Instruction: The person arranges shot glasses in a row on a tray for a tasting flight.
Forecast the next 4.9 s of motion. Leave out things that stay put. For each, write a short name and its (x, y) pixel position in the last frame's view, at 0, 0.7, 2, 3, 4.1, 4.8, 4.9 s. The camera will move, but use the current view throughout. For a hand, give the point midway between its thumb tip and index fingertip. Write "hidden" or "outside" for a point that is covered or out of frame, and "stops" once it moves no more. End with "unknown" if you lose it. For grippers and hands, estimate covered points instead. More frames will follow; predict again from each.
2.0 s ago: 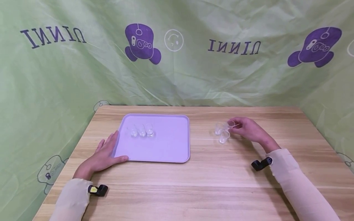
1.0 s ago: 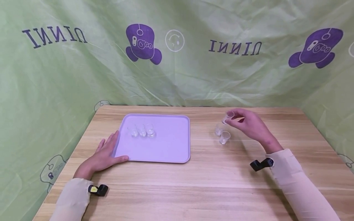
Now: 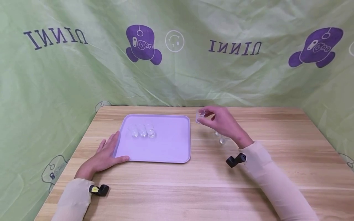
clear shot glass: (200, 116) (178, 123) (160, 130) stops
right hand: (198, 117) (177, 125) (159, 132) (158, 133) (179, 124) (212, 123) (215, 124)

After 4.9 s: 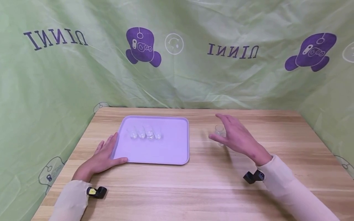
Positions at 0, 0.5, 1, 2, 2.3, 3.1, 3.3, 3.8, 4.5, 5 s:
clear shot glass: (223, 140) (223, 140) (223, 140) (223, 140) (222, 141) (210, 135) (202, 135) (186, 131) (171, 132) (168, 133)
right hand: (214, 125) (223, 131) (225, 140) (224, 143) (224, 143) (212, 138) (204, 137) (187, 134) (172, 133) (168, 135)

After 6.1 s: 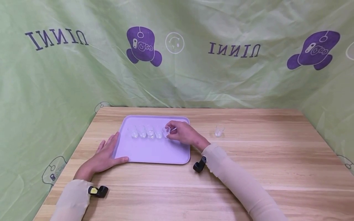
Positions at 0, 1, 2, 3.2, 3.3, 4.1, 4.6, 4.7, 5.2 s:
clear shot glass: (219, 131) (219, 131) (219, 131) (215, 130) (213, 130) (192, 130) (181, 132) (180, 132) (176, 133)
right hand: (166, 134) (195, 122) (214, 129) (213, 132) (210, 131) (189, 132) (179, 134) (178, 134) (174, 135)

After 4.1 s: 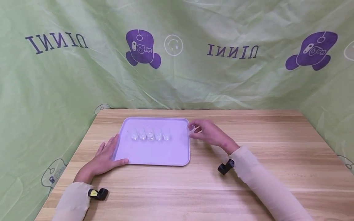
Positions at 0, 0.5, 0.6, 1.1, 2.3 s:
clear shot glass: (191, 131) (181, 133) (179, 134) (175, 134) hidden
right hand: (189, 133) (178, 136) (177, 136) (174, 136) unknown

